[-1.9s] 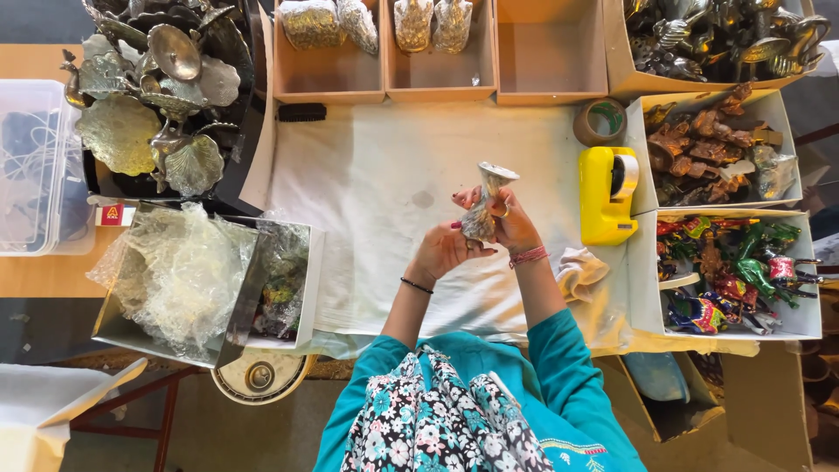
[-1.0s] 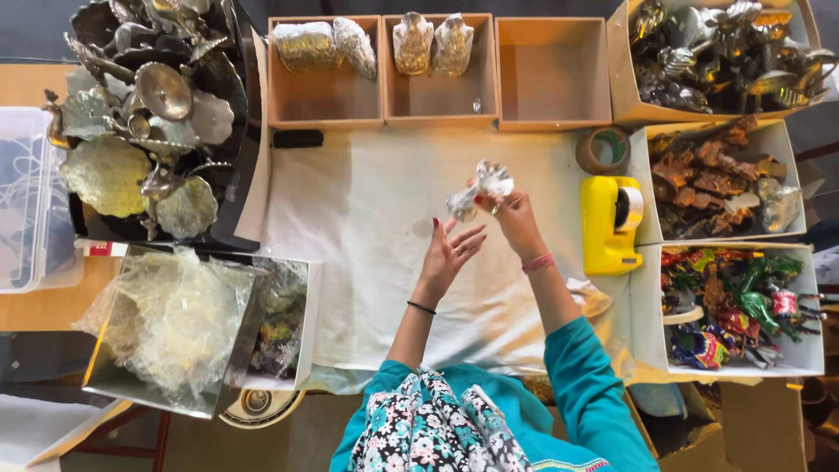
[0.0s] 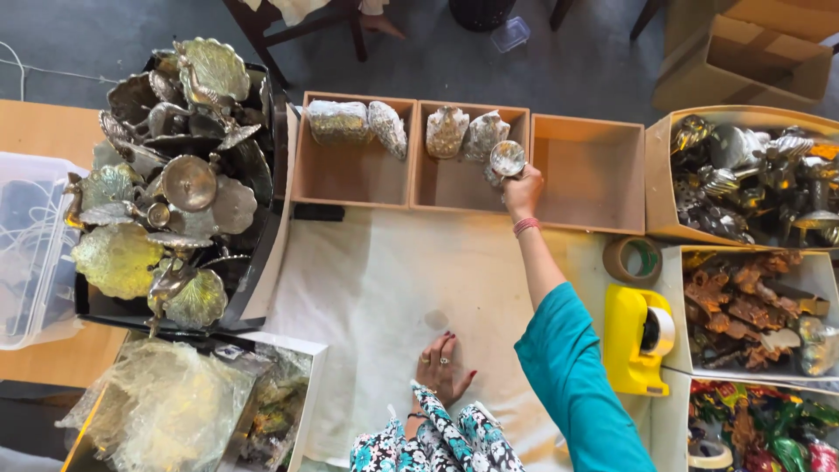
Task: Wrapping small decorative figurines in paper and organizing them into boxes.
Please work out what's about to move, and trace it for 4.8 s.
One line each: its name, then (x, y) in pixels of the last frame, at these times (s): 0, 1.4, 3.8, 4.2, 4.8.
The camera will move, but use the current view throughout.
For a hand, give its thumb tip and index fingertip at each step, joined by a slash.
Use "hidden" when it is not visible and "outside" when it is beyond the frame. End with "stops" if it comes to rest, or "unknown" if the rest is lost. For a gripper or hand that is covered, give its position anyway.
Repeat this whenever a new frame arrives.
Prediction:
plastic-wrapped silver figurine with round base: (503, 164) (505, 157) (486, 133) (488, 140) (493, 140)
right hand: (498, 169)/(506, 164) (497, 161)/(514, 153) (470, 105)/(489, 94) (480, 107)/(470, 102) (483, 116)/(470, 101)

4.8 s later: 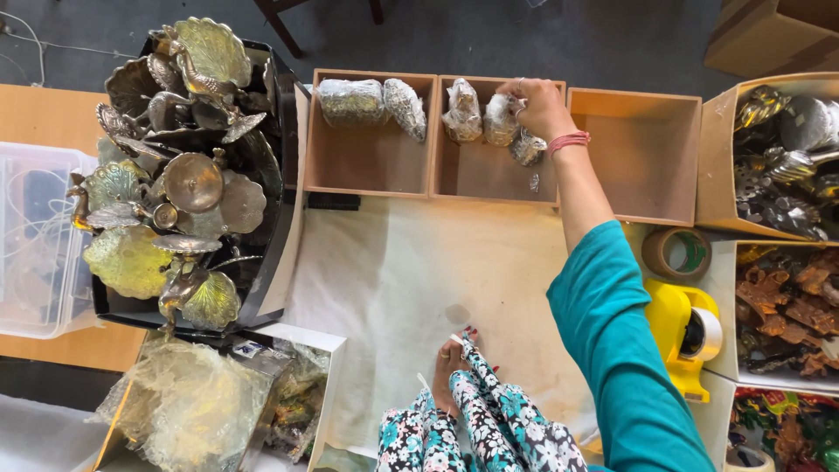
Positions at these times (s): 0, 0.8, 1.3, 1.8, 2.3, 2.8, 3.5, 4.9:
plastic-wrapped silver figurine with round base: (526, 135) (534, 120) (538, 127) (522, 148) (521, 148) (535, 148) (454, 146) (479, 138)
left hand: (477, 363)/(469, 336) (471, 358)/(468, 339) (472, 357)/(469, 338) (476, 357)/(472, 335) (474, 360)/(470, 335) (478, 361)/(474, 334) (497, 367)/(476, 335) (498, 376)/(482, 347)
right hand: (514, 106)/(499, 88) (529, 122)/(539, 87) (538, 118)/(546, 88) (489, 121)/(521, 75) (500, 110)/(510, 92) (526, 152)/(537, 117) (441, 164)/(455, 123) (529, 435)/(537, 413)

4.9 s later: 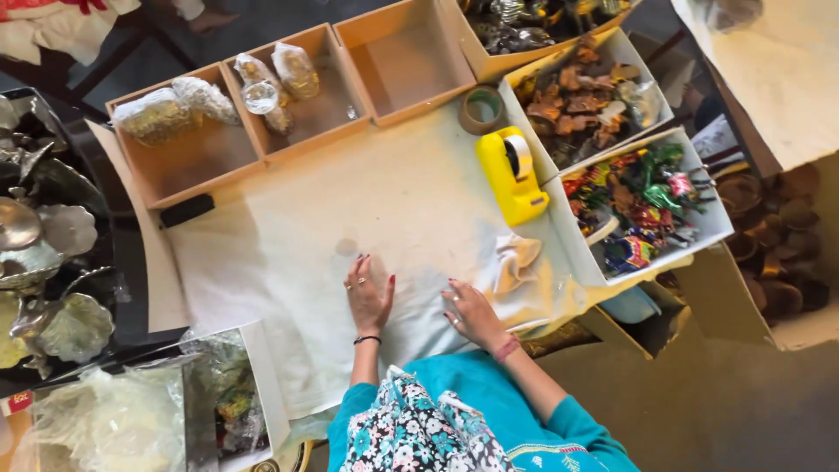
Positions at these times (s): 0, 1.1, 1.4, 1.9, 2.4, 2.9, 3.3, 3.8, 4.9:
small copper-brown figurine: hidden hidden hidden hidden (573, 111) (565, 139) (424, 199) (368, 220) (380, 235)
small cream wiping cloth: (515, 261) (515, 261) (515, 261) (515, 261) (515, 261) (515, 261) (515, 261) (500, 250) (375, 233)
left hand: (393, 275)/(366, 256) (357, 309)/(356, 300) (373, 321)/(373, 312) (371, 321)/(373, 316) (365, 320)/(370, 317) (376, 307)/(376, 300) (426, 210)/(424, 186) (352, 232)/(366, 208) (362, 231)/(370, 217)
right hand: (447, 316)/(444, 294) (575, 139)/(578, 131) (540, 115)/(549, 84) (552, 126)/(559, 104) (558, 126)/(578, 99) (537, 146)/(562, 126) (427, 225)/(439, 205) (494, 263)/(499, 245) (382, 258)/(373, 224)

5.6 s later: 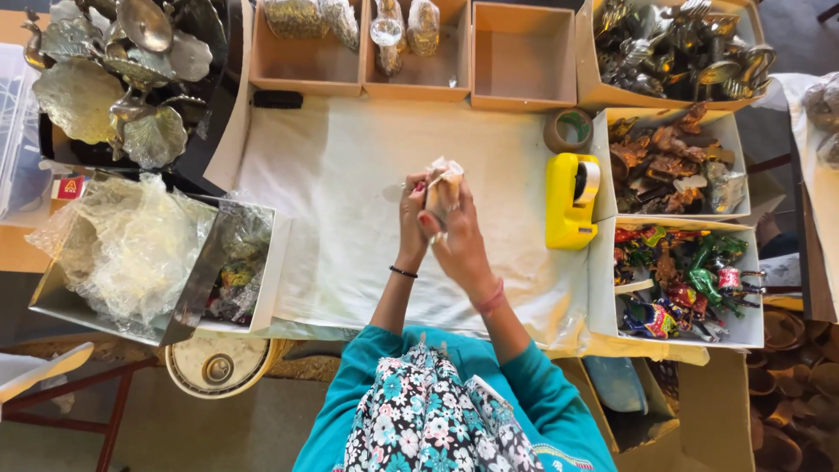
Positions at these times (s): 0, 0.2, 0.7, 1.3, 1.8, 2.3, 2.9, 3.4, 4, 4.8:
small cream wiping cloth: (444, 181) (442, 177) (441, 173) (449, 180) (446, 173) (447, 159) (443, 153) (441, 173) (466, 194) (486, 177)
left hand: (420, 185)/(433, 180) (418, 185)/(431, 180) (419, 189)/(432, 184) (427, 187)/(439, 179) (434, 190)/(443, 182) (431, 188)/(444, 182) (426, 187)/(444, 173) (421, 181)/(433, 174) (432, 182)/(443, 173) (432, 182)/(449, 173)
right hand: (424, 214)/(440, 174) (425, 211)/(442, 173) (417, 216)/(437, 172) (413, 224)/(442, 177) (426, 212)/(447, 171) (424, 207)/(444, 173) (413, 208)/(443, 171) (415, 213)/(441, 165) (472, 206)/(470, 189) (505, 183)/(501, 171)

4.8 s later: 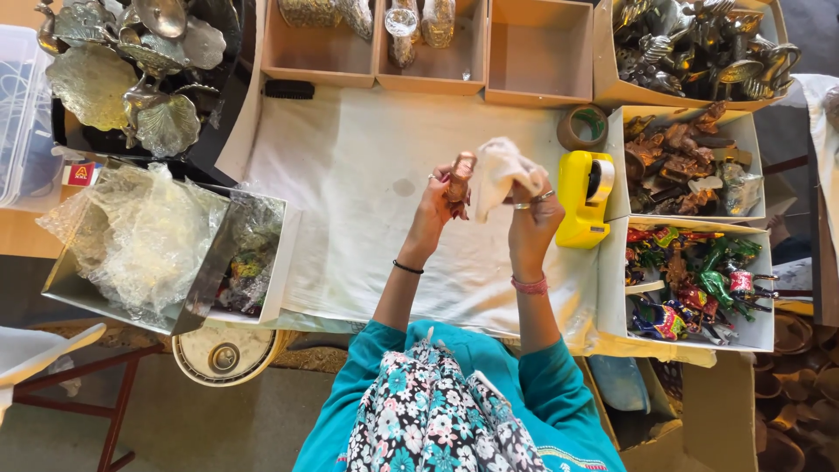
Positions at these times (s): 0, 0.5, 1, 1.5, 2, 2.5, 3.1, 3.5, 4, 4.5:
small copper-brown figurine: (459, 181) (455, 211) (452, 197) (463, 220) (441, 184) (451, 193) (453, 197) (461, 197) (471, 199) (463, 203)
small cream wiping cloth: (498, 174) (469, 187) (466, 198) (461, 184) (490, 163) (465, 168) (471, 211) (454, 207) (484, 209) (472, 217)
left hand: (442, 179)/(459, 170) (453, 181)/(467, 192) (452, 179)/(451, 179) (462, 201)/(469, 208) (425, 169)/(444, 184) (440, 170)/(452, 188) (456, 183)/(446, 180) (440, 180)/(456, 189) (464, 193)/(456, 194) (456, 193)/(458, 205)
right hand: (517, 181)/(514, 169) (494, 177)/(492, 163) (479, 186)/(471, 182) (484, 173)/(474, 174) (499, 164)/(503, 152) (481, 180)/(484, 171) (481, 181)/(471, 194) (463, 188)/(455, 184) (511, 175)/(484, 180) (473, 176)/(477, 198)

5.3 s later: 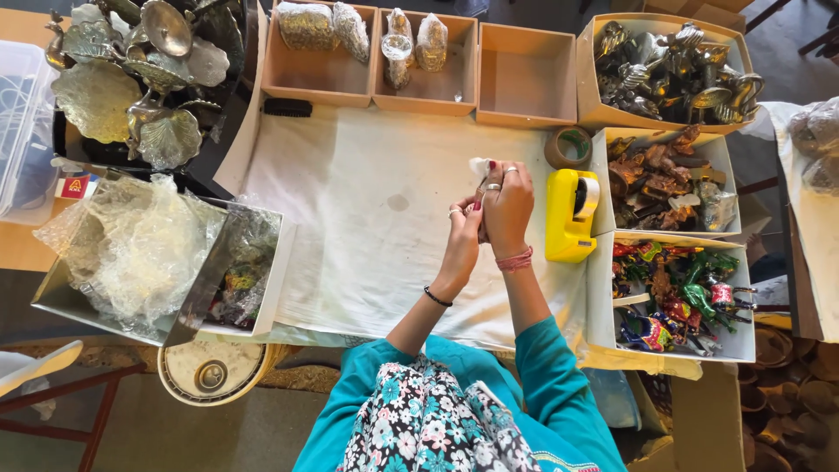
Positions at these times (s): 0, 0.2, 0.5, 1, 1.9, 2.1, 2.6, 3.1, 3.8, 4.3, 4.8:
small copper-brown figurine: (480, 214) (473, 214) (461, 216) (440, 218) (454, 192) (457, 187) (454, 182) hidden hidden (436, 205) (428, 195)
small cream wiping cloth: (481, 172) (465, 167) (448, 171) (440, 167) (466, 154) (454, 145) (457, 171) (451, 149) (426, 174) (443, 176) (432, 157)
left hand: (473, 205)/(476, 200) (452, 197)/(473, 185) (419, 188)/(460, 174) (408, 191)/(450, 170) (460, 170)/(482, 151) (445, 172)/(466, 154) (436, 174)/(428, 155) (442, 183)/(463, 165) (419, 178)/(440, 164) (418, 175)/(447, 164) (412, 171)/(434, 152)
right hand: (491, 164)/(492, 172) (473, 192)/(473, 171) (449, 211)/(451, 178) (437, 219)/(446, 174) (452, 193)/(470, 148) (462, 176)/(469, 133) (460, 218)/(453, 180) (447, 191)/(466, 150) (419, 229)/(436, 183) (426, 227)/(454, 179) (424, 209)/(455, 160)

